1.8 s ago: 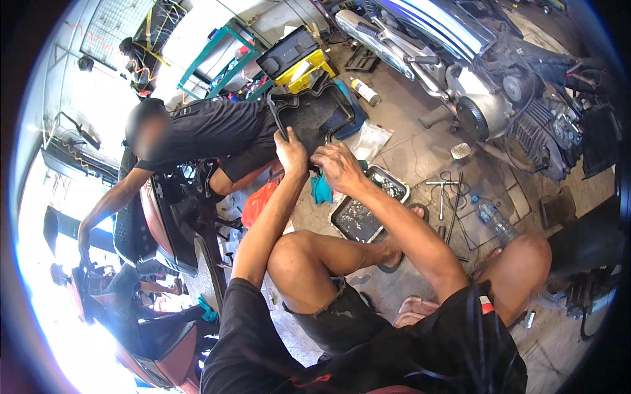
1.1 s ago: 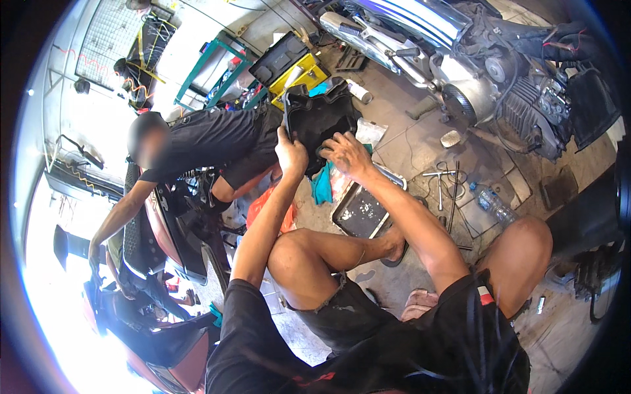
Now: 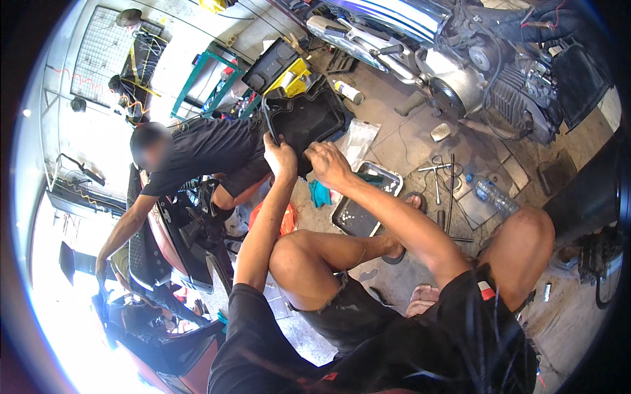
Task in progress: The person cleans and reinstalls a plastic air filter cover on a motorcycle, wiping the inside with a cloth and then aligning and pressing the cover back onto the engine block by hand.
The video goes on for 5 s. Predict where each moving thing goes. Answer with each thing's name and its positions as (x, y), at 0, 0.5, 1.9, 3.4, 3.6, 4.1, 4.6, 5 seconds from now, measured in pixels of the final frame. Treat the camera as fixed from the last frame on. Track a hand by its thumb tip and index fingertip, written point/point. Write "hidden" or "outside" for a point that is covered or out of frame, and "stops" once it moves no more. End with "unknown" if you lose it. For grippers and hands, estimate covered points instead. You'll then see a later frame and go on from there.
black plastic air filter cover: (305, 118) (312, 115) (300, 116) (330, 111) (330, 117) (326, 116) (302, 111) (289, 111)
teal cleaning cloth: (363, 177) (357, 158) (321, 139) (373, 169) (361, 138) (354, 159) (314, 189) (335, 159)
left hand: (280, 135)/(274, 131) (287, 132)/(283, 127) (278, 136)/(272, 131) (299, 135)/(294, 119) (297, 138)/(293, 122) (294, 136)/(290, 122) (275, 132)/(270, 129) (272, 129)/(269, 123)
right hand: (314, 158)/(309, 154) (324, 151)/(319, 146) (331, 140)/(318, 132) (366, 124)/(367, 115) (364, 133)/(364, 125) (351, 134)/(347, 131) (309, 166)/(304, 164) (333, 133)/(329, 129)

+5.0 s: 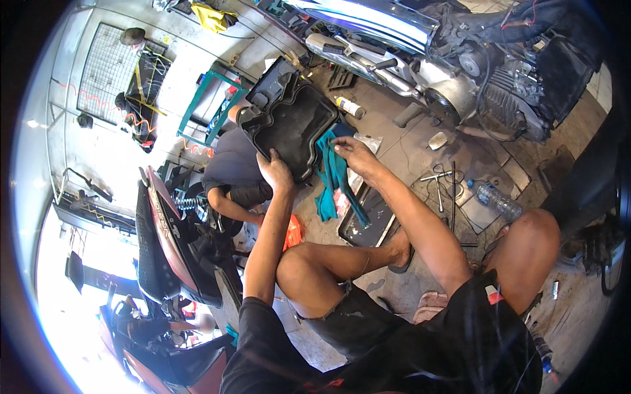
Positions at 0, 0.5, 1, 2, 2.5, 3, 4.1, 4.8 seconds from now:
black plastic air filter cover: (291, 128) (287, 120) (275, 123) (276, 122) (272, 116) (308, 117) (313, 122) (291, 120)
teal cleaning cloth: (337, 172) (323, 162) (312, 172) (313, 174) (328, 164) (343, 136) (340, 151) (312, 165)
left hand: (275, 146)/(273, 141) (270, 142)/(269, 138) (262, 146)/(266, 143) (267, 147)/(271, 151) (263, 142)/(266, 137) (288, 139)/(286, 132) (286, 140)/(282, 134) (277, 144)/(272, 136)
right hand: (334, 147)/(331, 143) (318, 151)/(320, 149) (311, 170)/(316, 165) (316, 173)/(319, 163) (329, 155)/(341, 148) (337, 129)/(343, 124) (331, 153)/(334, 147) (315, 173)/(315, 166)

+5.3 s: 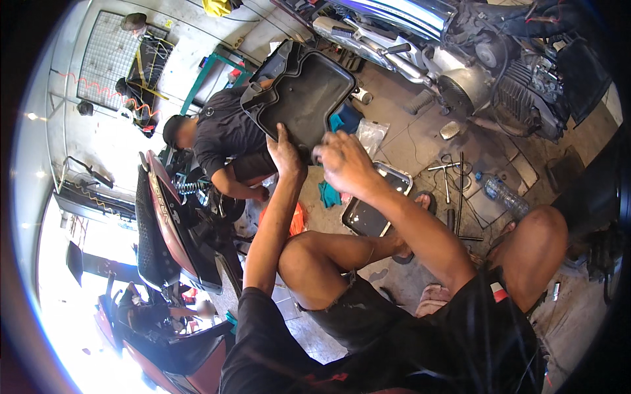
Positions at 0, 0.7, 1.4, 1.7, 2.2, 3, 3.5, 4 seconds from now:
black plastic air filter cover: (304, 100) (358, 107) (343, 100) (366, 106) (338, 108) (337, 114) (351, 124) (347, 123)
teal cleaning cloth: (318, 156) (394, 171) (389, 172) (381, 159) (366, 137) (366, 141) (428, 155) (426, 157)
left hand: (278, 124)/(284, 119) (293, 120)/(318, 116) (289, 117)/(306, 113) (312, 123)/(322, 120) (302, 119)/(306, 122) (300, 123)/(303, 125) (324, 128)/(313, 121) (321, 132)/(314, 121)
right hand: (326, 151)/(321, 147) (321, 129)/(316, 118) (329, 142)/(321, 134) (338, 128)/(331, 117) (367, 107)/(368, 103) (376, 106)/(378, 98) (380, 113)/(384, 104) (385, 106)/(387, 96)

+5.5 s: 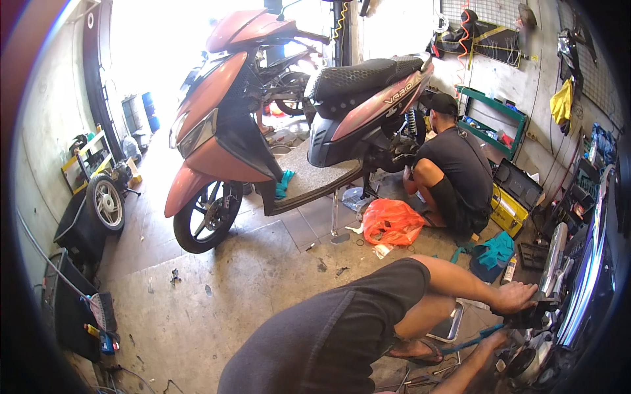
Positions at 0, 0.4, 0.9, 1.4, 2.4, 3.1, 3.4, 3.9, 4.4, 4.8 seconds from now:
black plastic air filter cover: (532, 313) (533, 319) (533, 301) (532, 297) (541, 255) (538, 244) (533, 239) (520, 217) (527, 235) (558, 278)
teal cleaning cloth: (478, 338) (495, 331) (474, 320) (477, 315) (501, 300) (500, 292) (478, 302) (478, 321) (489, 328) (499, 334)
left hand: (532, 306)/(531, 289) (530, 315)/(533, 295) (529, 300)/(532, 279) (534, 280)/(527, 269) (522, 229)/(523, 231) (519, 225)/(516, 220) (516, 224)/(514, 218) (497, 210)/(496, 201) (513, 219)/(513, 221) (534, 259)/(531, 246)
right hand: (511, 324)/(509, 320) (512, 318)/(509, 317) (498, 302)/(502, 300) (501, 299)/(501, 298) (512, 298)/(510, 298) (503, 294)/(504, 296) (505, 288)/(493, 289) (498, 274)/(493, 272) (488, 289)/(482, 284) (520, 316)/(512, 311)

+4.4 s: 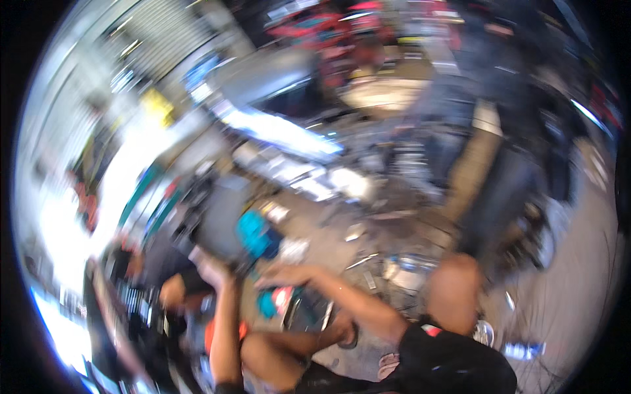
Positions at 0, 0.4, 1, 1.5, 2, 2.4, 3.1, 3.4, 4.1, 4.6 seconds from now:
black plastic air filter cover: (219, 222) (263, 182) (245, 195) (232, 202) (234, 208) (245, 206) (240, 214) (244, 210) (265, 236) (273, 261)
teal cleaning cloth: (308, 266) (315, 254) (302, 286) (277, 281) (294, 250) (290, 293) (305, 240) (316, 274) (277, 255) (308, 285)
left hand: (198, 244)/(206, 235) (238, 218)/(230, 215) (238, 224)/(223, 217) (199, 237)/(218, 226) (205, 231)/(212, 225) (210, 231)/(225, 225) (205, 235)/(214, 225) (211, 232)/(221, 231) (227, 223)/(227, 227) (243, 218)/(240, 226)
right hand: (260, 281)/(258, 282) (294, 234)/(292, 239) (281, 245)/(283, 251) (265, 264)/(271, 264) (279, 247)/(280, 239) (260, 269)/(254, 260) (303, 216)/(300, 216) (263, 267)/(259, 259) (275, 257)/(272, 249) (278, 248)/(277, 241)

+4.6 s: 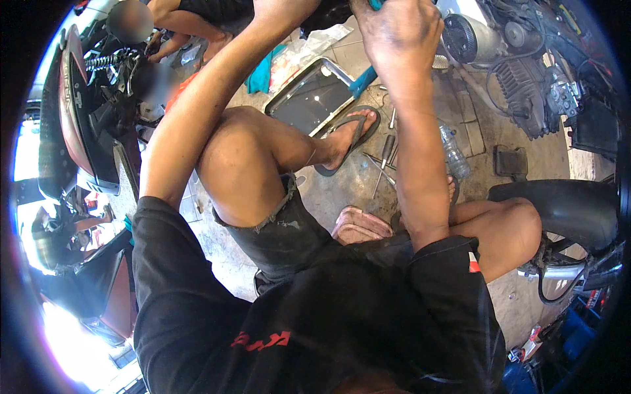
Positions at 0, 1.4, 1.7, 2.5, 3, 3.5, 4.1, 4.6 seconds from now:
black plastic air filter cover: (330, 12) (428, 18) outside outside outside outside outside outside
teal cleaning cloth: (365, 77) (346, 6) (365, 34) (407, 120) (394, 84) (381, 53) (316, 63) (392, 3)
right hand: outside outside (316, 14)/(319, 10) (391, 20)/(394, 17) (358, 11)/(365, 2) outside (305, 19)/(319, 8) outside

